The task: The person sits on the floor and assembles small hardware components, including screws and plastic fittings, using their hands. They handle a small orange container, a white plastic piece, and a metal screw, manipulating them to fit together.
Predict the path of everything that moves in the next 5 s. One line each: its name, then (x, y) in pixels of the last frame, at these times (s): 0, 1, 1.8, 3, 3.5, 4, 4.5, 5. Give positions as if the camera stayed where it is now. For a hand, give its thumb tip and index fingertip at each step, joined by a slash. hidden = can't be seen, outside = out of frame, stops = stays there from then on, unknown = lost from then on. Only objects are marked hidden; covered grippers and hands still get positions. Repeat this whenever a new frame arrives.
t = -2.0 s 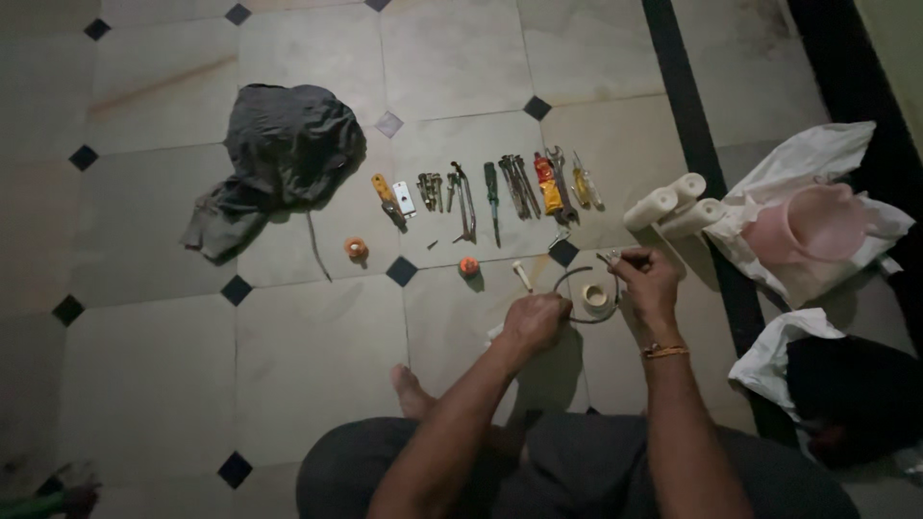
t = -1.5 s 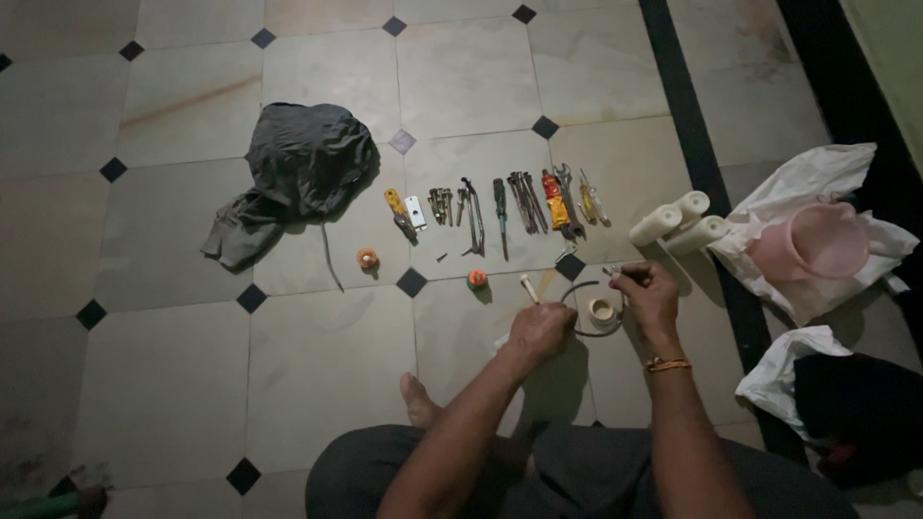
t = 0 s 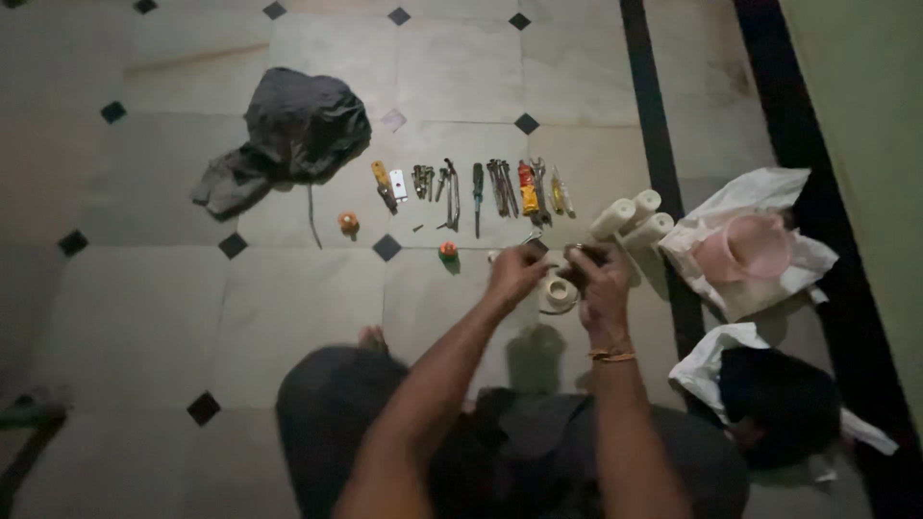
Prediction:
small clear plastic bag: hidden (547, 272) (512, 262) (515, 284) (495, 280) (500, 297) (502, 292) (504, 286)
small metal screw fitting: (568, 249) (573, 244) (557, 242) (544, 239) (548, 245) (538, 265) (531, 261) (554, 234)
left hand: (547, 265)/(540, 267) (537, 256)/(538, 255) (515, 200)/(520, 200) (536, 240)/(540, 237) (513, 241)/(514, 237) (516, 269)/(510, 263) (517, 251)/(513, 237) (510, 244)/(508, 228)
right hand: (576, 254)/(582, 245) (578, 250)/(584, 244) (558, 246)/(563, 242) (548, 242)/(553, 239) (552, 248)/(557, 246) (540, 270)/(548, 264) (534, 265)/(541, 260) (557, 239)/(563, 236)

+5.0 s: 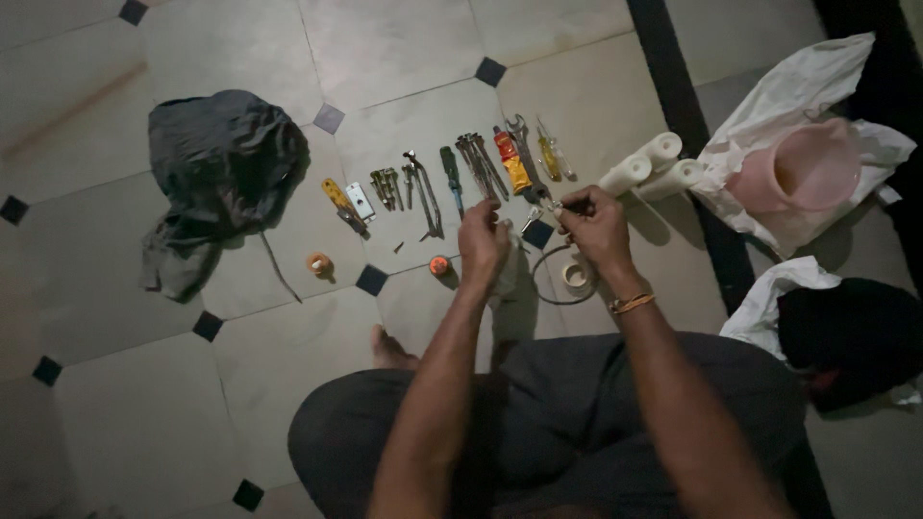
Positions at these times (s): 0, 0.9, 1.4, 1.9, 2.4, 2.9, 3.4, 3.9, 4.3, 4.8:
small clear plastic bag: (511, 274) (731, 304) (731, 304) (787, 366) (840, 424) (591, 222) (599, 212) (586, 211) (590, 204) (614, 170)
small metal screw fitting: (554, 206) (615, 166) (614, 173) hidden hidden hidden hidden hidden hidden hidden
left hand: (504, 223)/(496, 205) (611, 325)/(639, 322) (587, 240)/(594, 242) (554, 225)/(564, 242) (551, 223)/(556, 249) (582, 227)/(576, 231) (563, 202)/(560, 204) (560, 199)/(555, 196) (560, 191)/(556, 189) (548, 190)/(550, 188)
right hand: (558, 212)/(564, 205) (616, 172)/(621, 166) (619, 176)/(622, 172) (789, 316)/(816, 300) (837, 400)/(850, 401) (611, 222)/(607, 205) (628, 191)/(653, 175) (606, 183)/(629, 175) (618, 190)/(642, 168) (617, 196)/(636, 185)

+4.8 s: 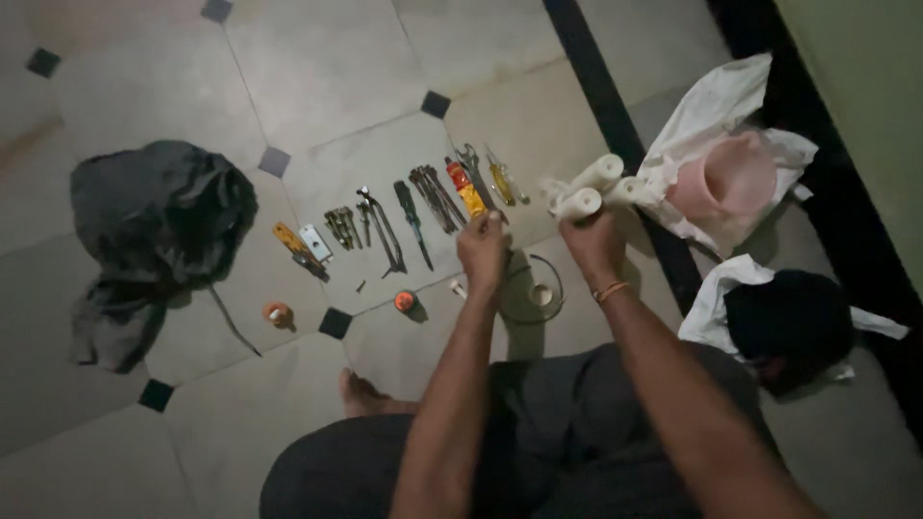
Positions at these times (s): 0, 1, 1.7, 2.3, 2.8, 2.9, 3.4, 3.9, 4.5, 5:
small clear plastic bag: (555, 195) (530, 215) stops
small metal screw fitting: hidden (475, 277) (478, 276) (494, 250) (487, 259) stops
left hand: (496, 216)/(498, 214) (416, 252)/(483, 245) (427, 244)/(486, 239) (443, 245)/(465, 260) (478, 261)/(483, 255) (478, 261)/(483, 253) (483, 262)/(485, 256) stops
right hand: (561, 217)/(578, 206) (561, 242)/(582, 223) (485, 274)/(487, 264) (498, 255)/(503, 252) (496, 259)/(493, 255) (497, 256)/(494, 254) (497, 253)/(497, 241) (498, 258)/(504, 236) (499, 259)/(502, 241) (501, 260)/(495, 249)

